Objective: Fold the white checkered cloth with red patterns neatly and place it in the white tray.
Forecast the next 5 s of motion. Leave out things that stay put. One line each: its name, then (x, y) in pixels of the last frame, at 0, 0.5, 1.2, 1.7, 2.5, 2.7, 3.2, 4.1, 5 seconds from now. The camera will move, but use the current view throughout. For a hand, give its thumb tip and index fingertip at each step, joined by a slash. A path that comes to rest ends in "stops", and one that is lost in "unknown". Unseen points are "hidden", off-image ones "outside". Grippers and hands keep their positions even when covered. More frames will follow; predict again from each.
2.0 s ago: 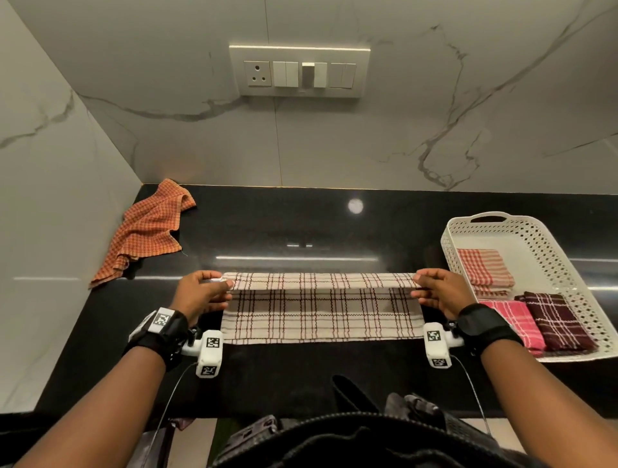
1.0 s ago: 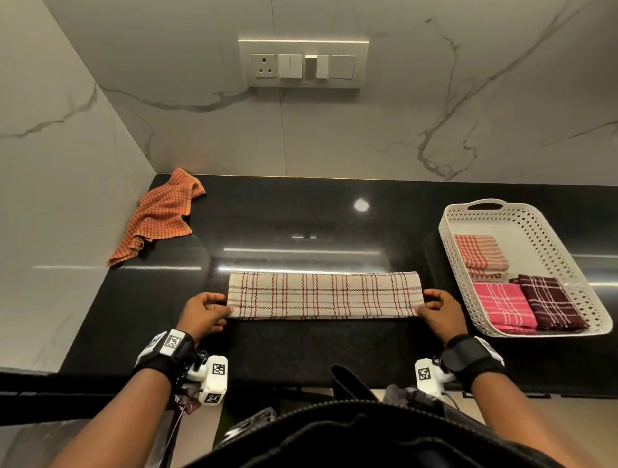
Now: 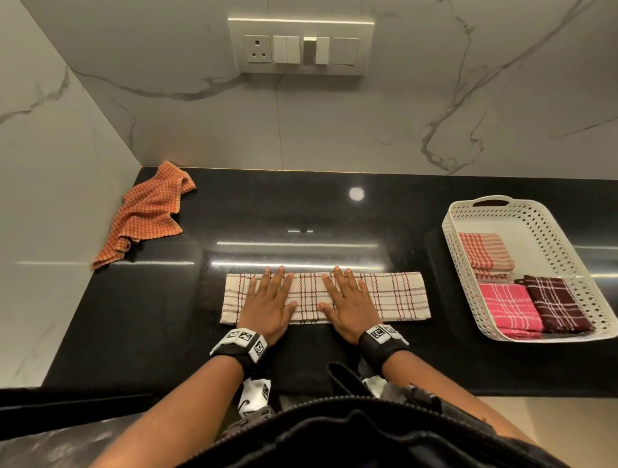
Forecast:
white checkered cloth with red lines: (322, 297) (322, 297) (322, 297) (322, 297) (322, 297) (322, 297) (322, 292) (333, 303) (366, 302)
left hand: (293, 302)/(287, 274) (276, 302)/(267, 273) (277, 303)/(268, 273) (311, 300)/(302, 269) (270, 300)/(257, 272) (268, 300)/(255, 271) (242, 278)/(230, 282) (239, 271)/(235, 282) (363, 295)/(359, 305)
right hand: (322, 303)/(327, 275) (374, 290)/(391, 267) (339, 300)/(341, 273) (377, 294)/(386, 269) (376, 293)/(383, 269) (381, 290)/(391, 268) (406, 281)/(407, 282) (424, 284)/(422, 298) (443, 274)/(445, 275)

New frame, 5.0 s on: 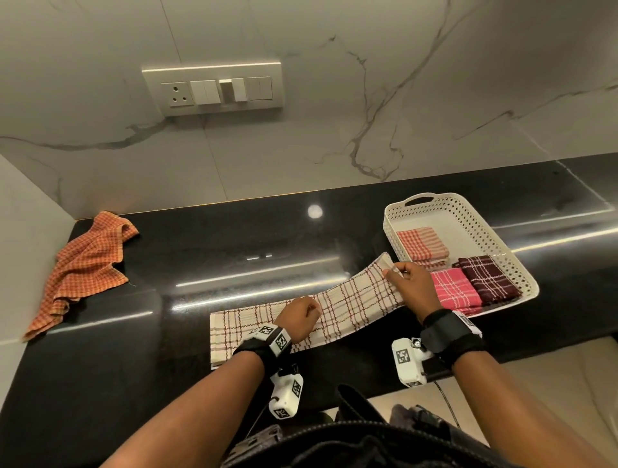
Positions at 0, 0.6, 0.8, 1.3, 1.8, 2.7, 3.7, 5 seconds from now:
white checkered cloth with red lines: (323, 314) (259, 339) (253, 334) (249, 331) (248, 331) (250, 331) (263, 320) (232, 337)
left hand: (319, 307)/(318, 317) (217, 277)/(246, 296) (222, 306)/(227, 316) (211, 322)/(213, 326) (213, 325)/(204, 303) (244, 339)/(227, 309) (262, 335)/(254, 307) (217, 344)/(213, 316)
right hand: (385, 271)/(387, 272) (232, 296)/(241, 291) (222, 318)/(222, 316) (271, 321)/(270, 324) (271, 333)/(268, 330) (259, 332)/(264, 296) (270, 319)/(273, 312) (246, 331)/(261, 345)

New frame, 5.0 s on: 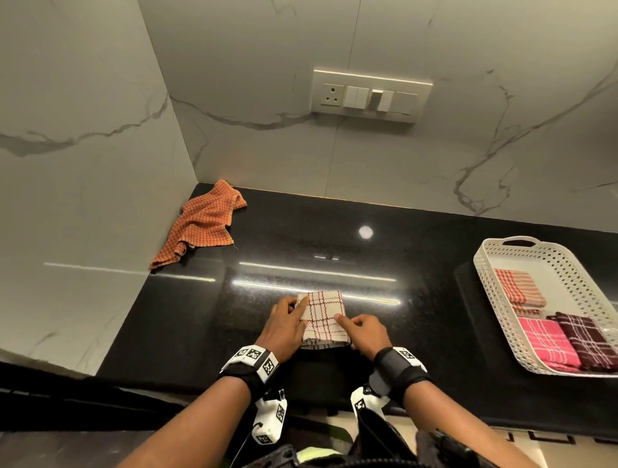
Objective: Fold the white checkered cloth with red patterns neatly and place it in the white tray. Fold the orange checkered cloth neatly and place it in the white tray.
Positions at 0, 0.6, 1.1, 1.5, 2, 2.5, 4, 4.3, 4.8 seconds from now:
white checkered cloth with red lines: (321, 318) (329, 289) (392, 271) (474, 270) (558, 284) (584, 281) hidden (560, 288) (560, 288)
left hand: (305, 321)/(304, 295) (321, 262)/(318, 260) (382, 242)/(378, 247) (460, 237)/(452, 250) (540, 256)/(525, 261) (534, 294)/(519, 281) (459, 295)/(439, 279) (354, 291)/(345, 280) (201, 328)/(179, 303)
right hand: (336, 316)/(346, 333) (342, 287)/(339, 277) (409, 249)/(407, 252) (493, 252)/(486, 254) (575, 287)/(564, 280) (582, 284)/(584, 283) (554, 267)/(545, 268) (461, 252)/(455, 252) (245, 266)/(238, 266)

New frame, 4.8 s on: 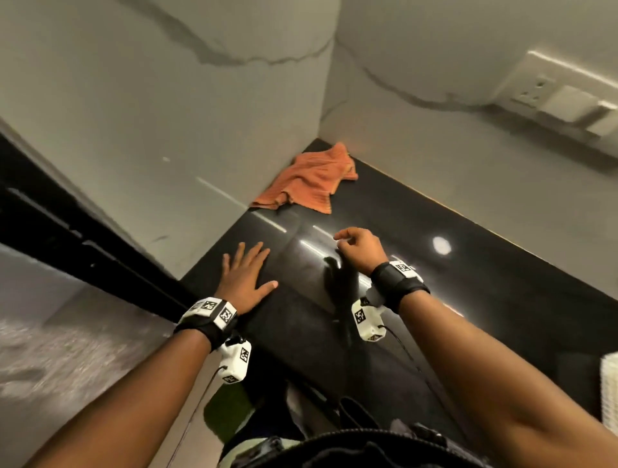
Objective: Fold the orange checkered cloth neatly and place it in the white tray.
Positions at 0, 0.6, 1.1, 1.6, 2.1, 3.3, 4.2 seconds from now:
orange checkered cloth: (309, 180) (316, 178) (333, 229) (371, 286) (370, 298) (516, 284) (454, 292)
left hand: (276, 282)/(266, 249) (276, 284)/(267, 247) (286, 289)/(270, 241) (381, 341)/(367, 317) (392, 355)/(394, 328) (411, 219)/(421, 223) (352, 267)/(361, 271)
right hand: (341, 245)/(333, 241) (310, 229)/(313, 211) (355, 308)/(363, 307) (461, 363)/(460, 369) (459, 366)/(464, 370) outside (573, 404)/(578, 400)

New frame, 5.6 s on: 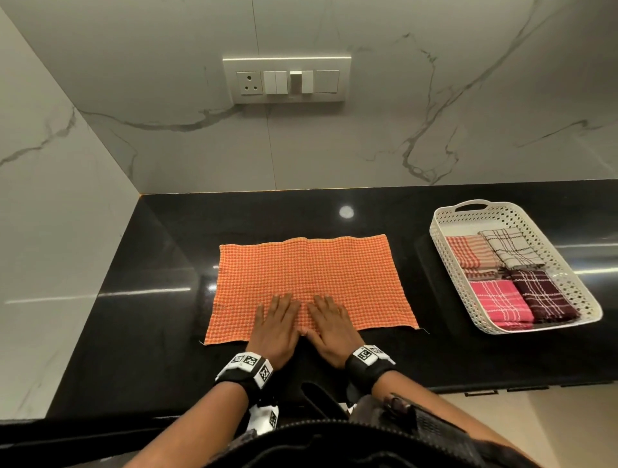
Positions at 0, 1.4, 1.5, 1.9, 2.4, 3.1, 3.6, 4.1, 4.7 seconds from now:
orange checkered cloth: (309, 287) (309, 287) (309, 287) (309, 287) (309, 289) (308, 282) (310, 298) (311, 304) (311, 304)
left hand: (297, 328)/(295, 300) (267, 277)/(253, 256) (272, 272)/(260, 250) (291, 266)/(288, 244) (226, 248)/(231, 242) (216, 248)/(217, 250) (209, 297)/(205, 290) (207, 320)/(202, 310) (218, 308)/(216, 295)
right hand: (307, 329)/(311, 302) (357, 262)/(374, 246) (353, 258)/(369, 241) (322, 263)/(326, 243) (382, 239)/(380, 232) (399, 238)/(395, 243) (405, 279)/(414, 278) (415, 307)/(420, 297) (400, 293)/(405, 281)

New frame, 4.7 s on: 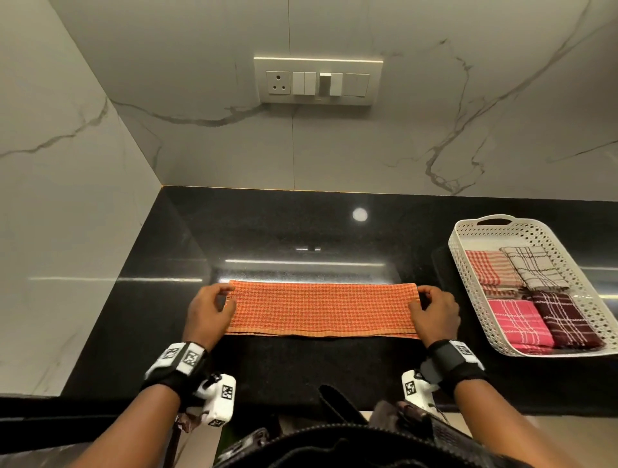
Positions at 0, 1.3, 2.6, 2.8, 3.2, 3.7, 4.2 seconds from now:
left hand: (231, 304)/(230, 291) (360, 317)/(363, 290) (273, 307)/(265, 280) stops
right hand: (415, 305)/(420, 293) (380, 308)/(395, 286) (299, 317)/(303, 289) (355, 307)/(365, 283) (382, 303)/(394, 283) (409, 283)/(410, 291) (413, 299)/(412, 304)

